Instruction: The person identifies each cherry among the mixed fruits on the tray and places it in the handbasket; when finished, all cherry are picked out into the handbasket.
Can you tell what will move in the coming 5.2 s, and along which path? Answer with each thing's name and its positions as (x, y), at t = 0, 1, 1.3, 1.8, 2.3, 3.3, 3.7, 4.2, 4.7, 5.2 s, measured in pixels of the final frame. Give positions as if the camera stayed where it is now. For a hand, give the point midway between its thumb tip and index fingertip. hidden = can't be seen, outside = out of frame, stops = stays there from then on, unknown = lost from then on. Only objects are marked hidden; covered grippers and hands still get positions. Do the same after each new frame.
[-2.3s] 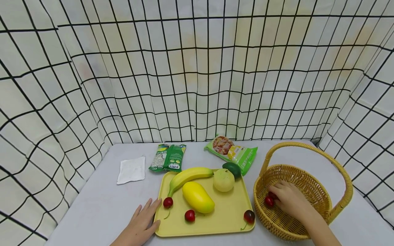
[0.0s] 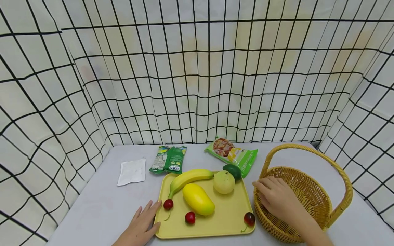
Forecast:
red cherry: (190, 218) (190, 218) (190, 218) (190, 218) (190, 218) (190, 217) (190, 217) (190, 216) (190, 213) (197, 205)
right hand: (247, 187) (216, 201) (209, 209) (194, 220) (187, 224) (179, 221) (180, 222) (180, 221) (179, 216) (185, 209)

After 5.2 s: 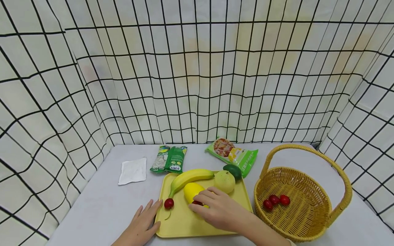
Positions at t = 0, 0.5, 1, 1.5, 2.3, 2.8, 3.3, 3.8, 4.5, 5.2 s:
red cherry: (198, 204) (209, 197) (225, 189) (240, 186) (262, 192) (275, 199) (282, 202) (283, 204) (283, 206) (282, 207)
right hand: (186, 208) (198, 201) (213, 193) (227, 190) (250, 190) (261, 194) (269, 199) (269, 202) stops

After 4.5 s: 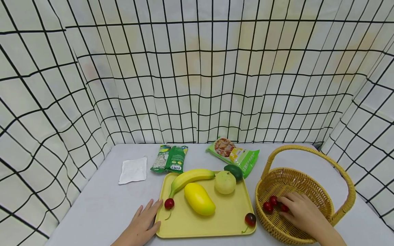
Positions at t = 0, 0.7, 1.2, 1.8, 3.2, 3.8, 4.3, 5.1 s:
right hand: (269, 206) (270, 205) (269, 204) (261, 200) (225, 201) (208, 204) (196, 201) (176, 201)

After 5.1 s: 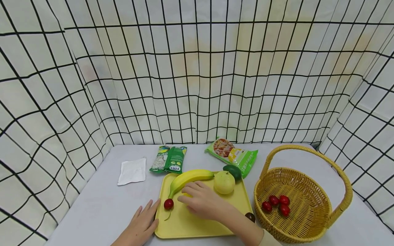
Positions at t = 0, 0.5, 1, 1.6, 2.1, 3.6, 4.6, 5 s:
red cherry with green stem: (169, 204) (169, 204) (168, 206) (171, 209) (174, 209) (184, 205) (211, 195) (223, 193)
right hand: (176, 201) (167, 203) (163, 205) (163, 207) (165, 208) (175, 203) (204, 195) (215, 192)

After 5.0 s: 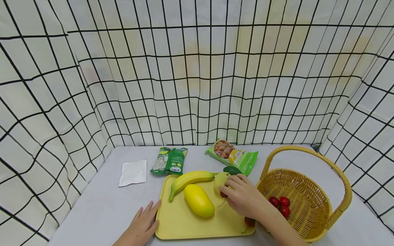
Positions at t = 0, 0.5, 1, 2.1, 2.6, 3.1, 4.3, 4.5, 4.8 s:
red cherry with green stem: (223, 193) (237, 192) (254, 192) (282, 199) (278, 206) (278, 208) (276, 210) (276, 210) hidden
right hand: (215, 193) (227, 192) (242, 191) (269, 198) (266, 206) (267, 207) (265, 209) (264, 208) (262, 206)

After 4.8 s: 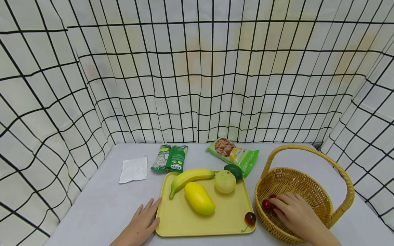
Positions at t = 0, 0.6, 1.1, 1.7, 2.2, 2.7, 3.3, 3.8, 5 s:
right hand: (262, 205) (255, 203) (241, 211) (232, 221) (233, 223) (237, 224) stops

